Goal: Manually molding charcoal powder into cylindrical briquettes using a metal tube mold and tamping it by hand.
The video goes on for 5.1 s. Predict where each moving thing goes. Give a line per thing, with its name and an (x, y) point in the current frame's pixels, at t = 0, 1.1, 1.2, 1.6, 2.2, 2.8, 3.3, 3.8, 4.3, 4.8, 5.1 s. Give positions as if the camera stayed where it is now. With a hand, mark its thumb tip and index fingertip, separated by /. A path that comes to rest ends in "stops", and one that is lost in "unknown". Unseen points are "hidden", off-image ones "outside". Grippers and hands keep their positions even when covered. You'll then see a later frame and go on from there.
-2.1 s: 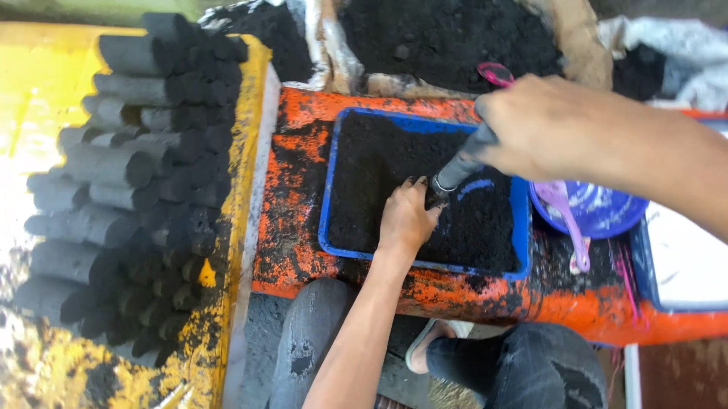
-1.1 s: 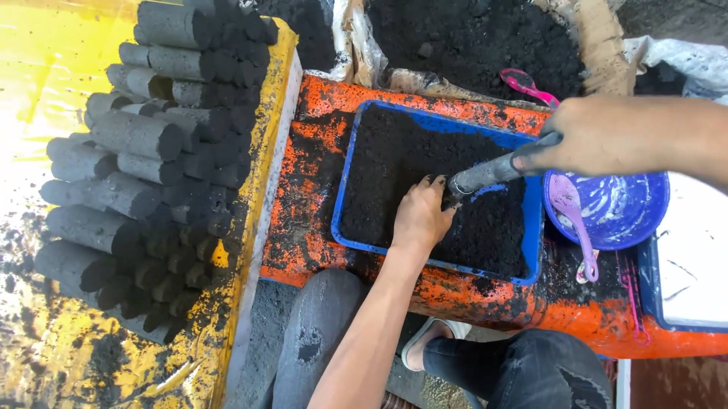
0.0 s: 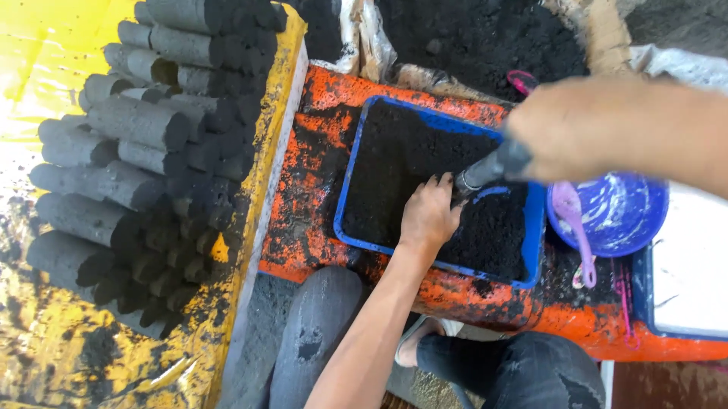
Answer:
metal tube mold: (458, 190) (460, 191) (460, 192) (461, 195) (460, 192) (456, 189) (470, 186) (475, 187) (459, 183) (486, 179) (487, 185)
charcoal-blackened tamping rod: (500, 162) (506, 178) (502, 179) (508, 182) (504, 179) (506, 172) (569, 195) (556, 204) (553, 201) (579, 193) (578, 190)
left hand: (462, 204)/(449, 176) (458, 209)/(451, 182) (458, 209)/(452, 181) (459, 210)/(452, 183) (458, 208)/(452, 184) (460, 206)/(452, 179) (468, 204)/(466, 163) (479, 204)/(483, 185) (473, 190)/(460, 172) (482, 161)/(451, 156) (479, 170)/(471, 176)
right hand: (519, 181)/(558, 173) (529, 171)/(560, 177) (535, 165)/(554, 179) (527, 187)/(557, 176) (536, 184)/(558, 183) (521, 177)/(551, 174) (577, 214)/(583, 202) (555, 217)/(547, 215) (554, 210)/(545, 219) (574, 215)/(563, 217) (560, 214)/(565, 210)

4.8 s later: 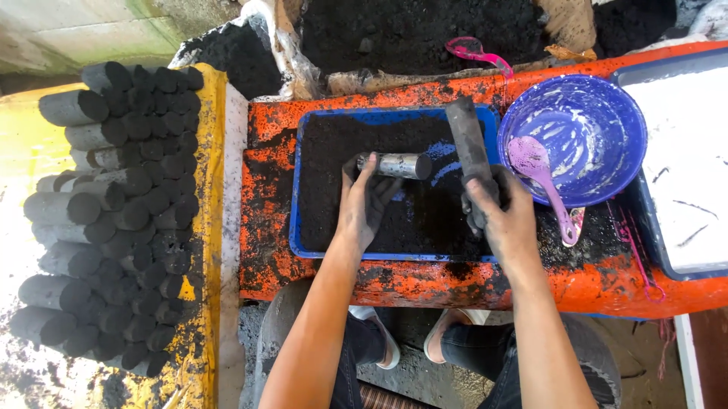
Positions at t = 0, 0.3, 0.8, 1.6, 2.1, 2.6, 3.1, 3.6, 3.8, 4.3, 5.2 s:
metal tube mold: (396, 166) (405, 170) (432, 190) (412, 186) (413, 187) (411, 191) (413, 189) (411, 191) (412, 187) (415, 183) (424, 208)
charcoal-blackened tamping rod: (473, 157) (471, 154) (451, 162) (449, 157) (426, 168) (408, 175) (407, 175) (401, 173) (408, 173) (418, 161) (448, 276)
left hand: (374, 152)/(362, 153) (385, 160)/(394, 165) (414, 187)/(384, 174) (427, 197)/(421, 175) (424, 199)/(414, 175) (423, 200)/(409, 176) (422, 199)/(408, 175) (422, 196)/(404, 174) (421, 197)/(405, 177) (426, 196)/(409, 175) (409, 175)/(415, 169)
right hand: (471, 181)/(470, 184) (454, 183)/(470, 176) (429, 194)/(463, 172) (463, 161)/(487, 156) (444, 161)/(467, 158) (402, 185)/(440, 171) (409, 182)/(430, 169) (403, 180)/(416, 163) (419, 176)/(410, 163) (407, 179)/(445, 155) (441, 290)/(453, 275)

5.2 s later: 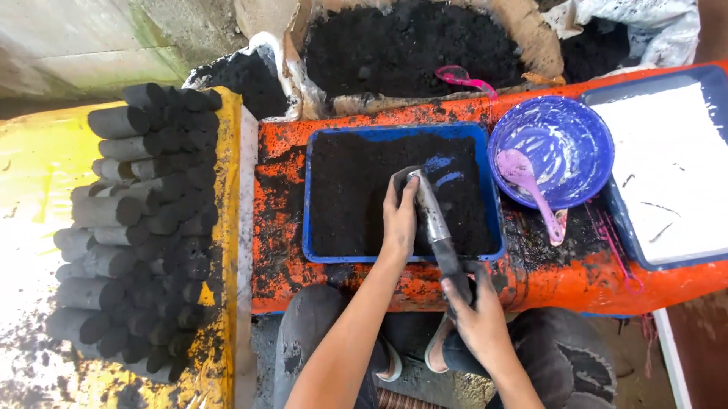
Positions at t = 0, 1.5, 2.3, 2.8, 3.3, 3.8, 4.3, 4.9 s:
metal tube mold: (428, 209) (442, 203) (416, 208) (417, 218) (416, 219) (396, 200) (419, 201) (426, 210)
charcoal-blackened tamping rod: (452, 270) (438, 162) (461, 261) (447, 280) (445, 284) (442, 281) (518, 253) (503, 247)
left hand: (415, 180)/(419, 176) (415, 201)/(409, 198) (396, 181)/(393, 179) (427, 194)/(427, 195) (428, 197)/(426, 198) (403, 175)/(404, 179) (417, 170)/(426, 178) (428, 189)/(437, 199)
right hand: (446, 281)/(455, 270) (431, 165)/(443, 152) (458, 272)/(470, 253) (439, 293)/(455, 307) (441, 286)/(449, 312) (452, 281)/(433, 307) (521, 278)/(520, 276) (507, 273)/(511, 284)

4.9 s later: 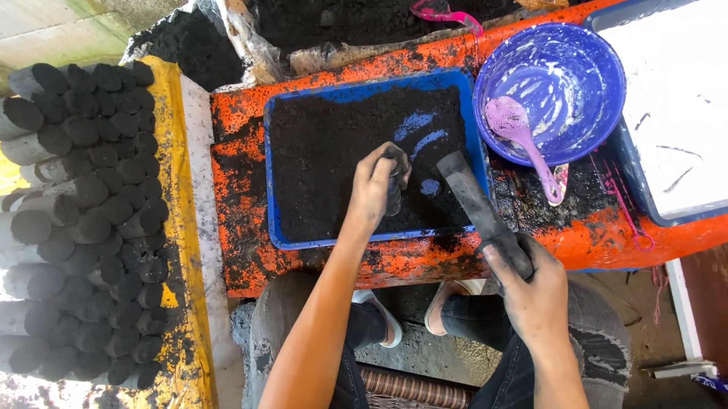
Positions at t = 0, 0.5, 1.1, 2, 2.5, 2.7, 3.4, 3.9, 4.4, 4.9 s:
metal tube mold: (392, 184) (392, 195) (426, 192) (392, 200) (389, 202) stops
charcoal-blackened tamping rod: (486, 218) (479, 216) (483, 202) (464, 201) (461, 202) stops
left hand: (393, 159)/(404, 170) (401, 187)/(386, 147) (441, 205)/(434, 172) (418, 197)/(406, 197) (411, 200)/(404, 197) (410, 204)/(405, 201) (414, 207)/(408, 201) (409, 205)/(408, 198) (412, 205)/(403, 202) (411, 208)/(409, 197)
right hand: (489, 250)/(496, 259) (472, 242)/(494, 266) (476, 231)/(494, 248) (482, 226)/(480, 188) (480, 229)/(478, 208) (500, 230)/(484, 187) (470, 226)/(486, 215) (470, 227)/(498, 229) (499, 227)/(489, 179) (475, 229)/(501, 211)

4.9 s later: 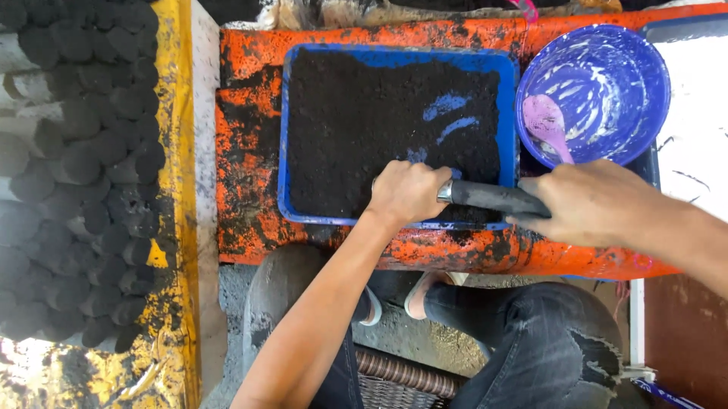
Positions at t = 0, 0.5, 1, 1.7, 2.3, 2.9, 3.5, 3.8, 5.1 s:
metal tube mold: (413, 189) (419, 189) (432, 140) (414, 174) (425, 195) (426, 189) (428, 190) (429, 190) (395, 148)
charcoal-blackened tamping rod: (503, 199) (532, 222) (571, 155) (504, 181) (520, 221) (525, 223) (530, 214) (529, 211) (469, 205)
left hand: (439, 195)/(440, 184) (428, 185)/(436, 191) (469, 148)/(441, 118) (451, 177)/(434, 178) (459, 202)/(453, 199) (443, 193)/(451, 190) (451, 194)/(459, 184) (455, 196)/(457, 187) (363, 95)/(383, 114)
right hand: (519, 230)/(548, 215) (520, 215)/(539, 238) (582, 165)/(562, 187) (549, 196)/(521, 160) (531, 244)/(528, 205) (524, 235)/(526, 229) (552, 243)/(539, 196) (552, 244)/(547, 189) (471, 242)/(501, 211)

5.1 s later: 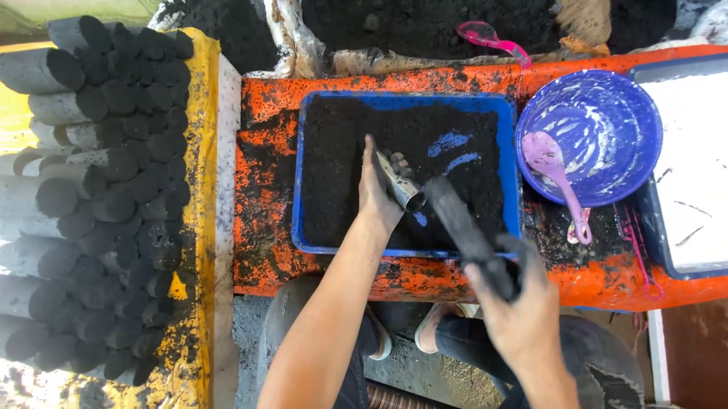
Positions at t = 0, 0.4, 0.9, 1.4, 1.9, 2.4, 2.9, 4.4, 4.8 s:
metal tube mold: (398, 183) (405, 186) (414, 192) (418, 191) (426, 185) (424, 177) (406, 178) (488, 173) (497, 167)
charcoal-blackened tamping rod: (469, 236) (451, 260) (444, 267) (451, 263) (460, 257) (450, 250) (472, 281) (457, 187) (457, 187)
left hand: (368, 136)/(386, 153) (400, 143)/(408, 152) (422, 160)/(423, 162) (423, 159)/(422, 165) (437, 159)/(431, 163) (421, 148)/(388, 158) (398, 139)/(388, 140) (469, 158)/(437, 162) (471, 153)/(453, 162)
right hand: (471, 272)/(499, 242) (448, 285)/(465, 271) (441, 258)/(445, 264) (440, 252)/(437, 265) (469, 239)/(449, 264) (461, 234)/(430, 251) (484, 311)/(481, 319) (542, 172)/(517, 155) (498, 174)/(531, 160)

